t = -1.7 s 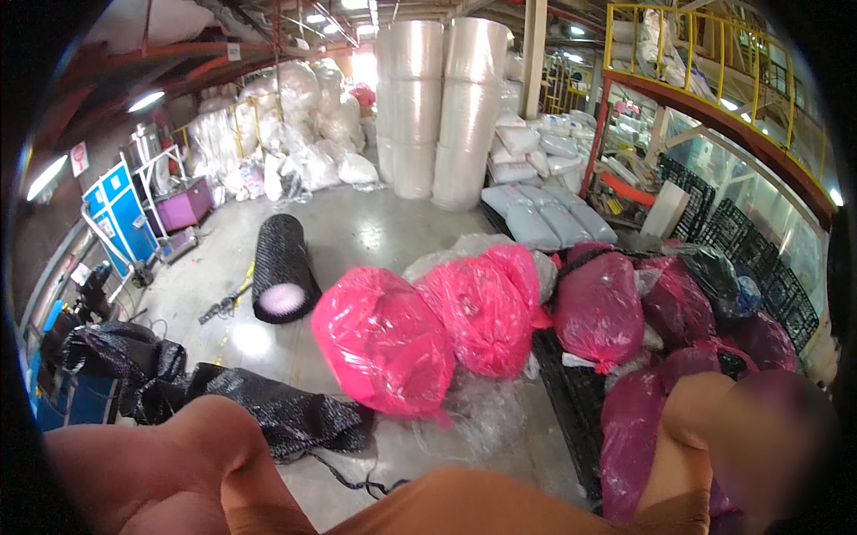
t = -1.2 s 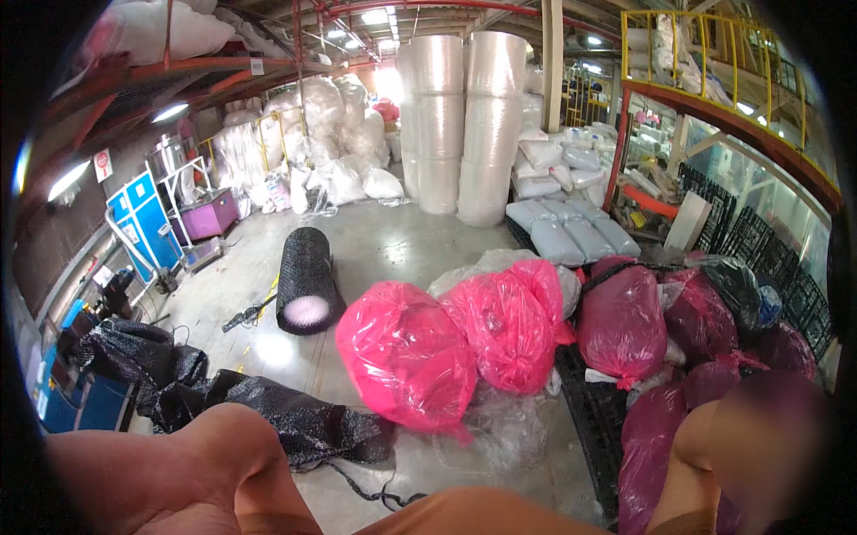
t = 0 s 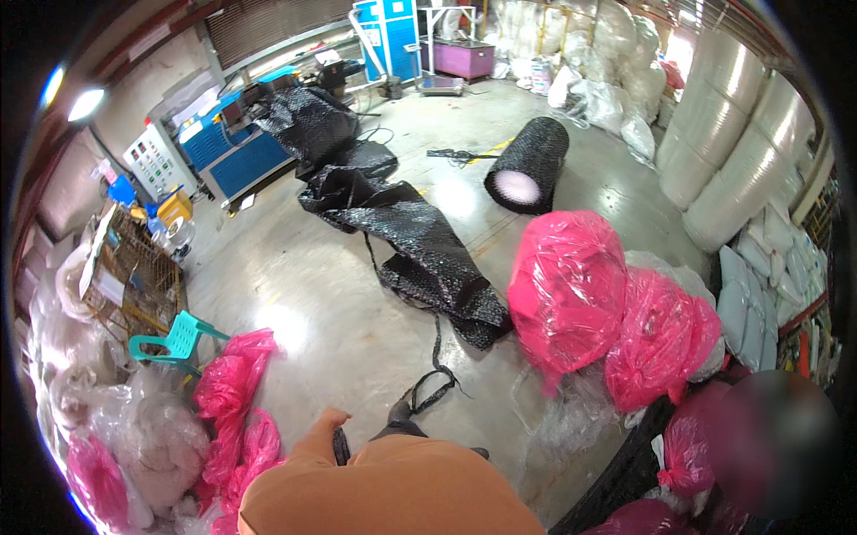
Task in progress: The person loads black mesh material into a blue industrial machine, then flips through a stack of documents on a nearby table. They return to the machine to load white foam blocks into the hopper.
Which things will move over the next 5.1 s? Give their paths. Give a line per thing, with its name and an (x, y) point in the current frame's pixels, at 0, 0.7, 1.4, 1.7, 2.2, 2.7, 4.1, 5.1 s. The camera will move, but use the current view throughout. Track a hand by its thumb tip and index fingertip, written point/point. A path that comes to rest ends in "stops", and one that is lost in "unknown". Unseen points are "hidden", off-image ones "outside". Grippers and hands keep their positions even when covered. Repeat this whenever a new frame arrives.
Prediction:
left hand: (352, 421)/(348, 413) (298, 391)/(287, 391) (303, 334)/(300, 336) (309, 295)/(303, 299) (321, 302)/(321, 312) (317, 202)/(312, 208) (223, 233)/(223, 233) (216, 227)/(215, 241)
right hand: (609, 461)/(609, 460) (454, 379)/(456, 380) (439, 320)/(440, 326) (416, 256)/(417, 265) (430, 271)/(435, 276) (386, 190)/(386, 193) (288, 184)/(291, 185) (226, 194)/(226, 195)

